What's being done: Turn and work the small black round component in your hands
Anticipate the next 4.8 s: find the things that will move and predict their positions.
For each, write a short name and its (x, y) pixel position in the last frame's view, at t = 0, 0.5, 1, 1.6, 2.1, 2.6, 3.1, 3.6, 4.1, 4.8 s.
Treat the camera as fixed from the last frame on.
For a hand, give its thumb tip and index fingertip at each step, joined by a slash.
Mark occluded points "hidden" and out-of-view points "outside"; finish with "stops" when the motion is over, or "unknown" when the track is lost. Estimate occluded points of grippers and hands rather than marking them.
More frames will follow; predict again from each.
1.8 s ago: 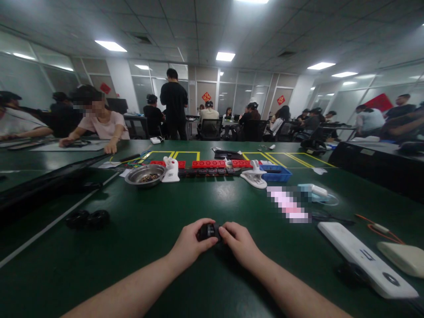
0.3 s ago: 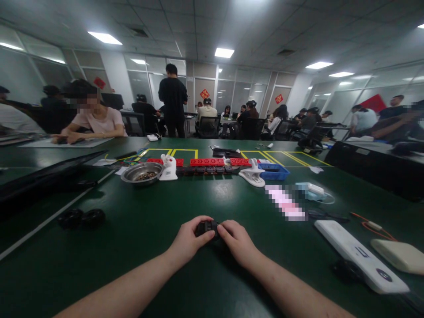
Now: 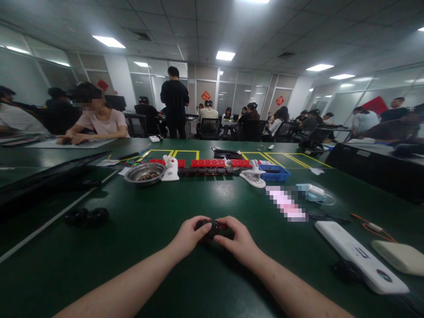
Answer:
left hand: (211, 224)/(212, 222) (215, 230)/(215, 222) (212, 226)/(212, 221) (213, 225)/(213, 221) (215, 232)/(214, 222) (213, 227)/(213, 222) (215, 235)/(214, 222) (213, 227)/(212, 221) (216, 236)/(216, 223) (215, 235)/(214, 222)
right hand: (216, 236)/(216, 226) (218, 226)/(220, 235) (216, 233)/(217, 223) (217, 231)/(218, 231) (222, 221)/(224, 237) (216, 231)/(216, 228) (221, 222)/(224, 240) (217, 228)/(217, 229) (220, 223)/(224, 242) (220, 223)/(223, 238)

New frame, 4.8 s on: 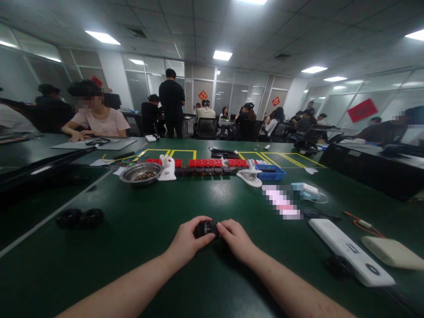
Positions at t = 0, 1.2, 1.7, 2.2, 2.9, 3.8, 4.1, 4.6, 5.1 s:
left hand: (213, 234)/(212, 221) (212, 229)/(210, 219) (211, 229)/(210, 221) (210, 225)/(209, 218) (211, 228)/(210, 219) (210, 225)/(210, 223) (211, 224)/(209, 222) (210, 226)/(210, 224) (212, 228)/(211, 222)
right hand: (217, 222)/(220, 237) (216, 226)/(217, 230) (218, 223)/(217, 225) (213, 232)/(215, 228) (215, 228)/(216, 232) (213, 233)/(215, 230) (212, 234)/(213, 223) (214, 232)/(213, 224) (215, 224)/(216, 234)

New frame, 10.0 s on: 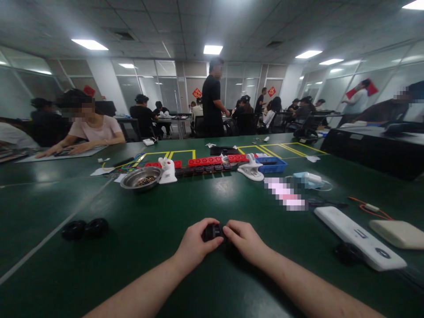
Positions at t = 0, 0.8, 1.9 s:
right hand: (223, 227)/(229, 239) (222, 234)/(225, 235) (225, 230)/(223, 222)

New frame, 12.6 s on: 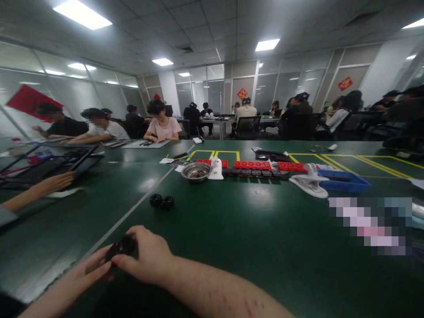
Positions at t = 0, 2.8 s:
right hand: (112, 265)/(126, 238) outside

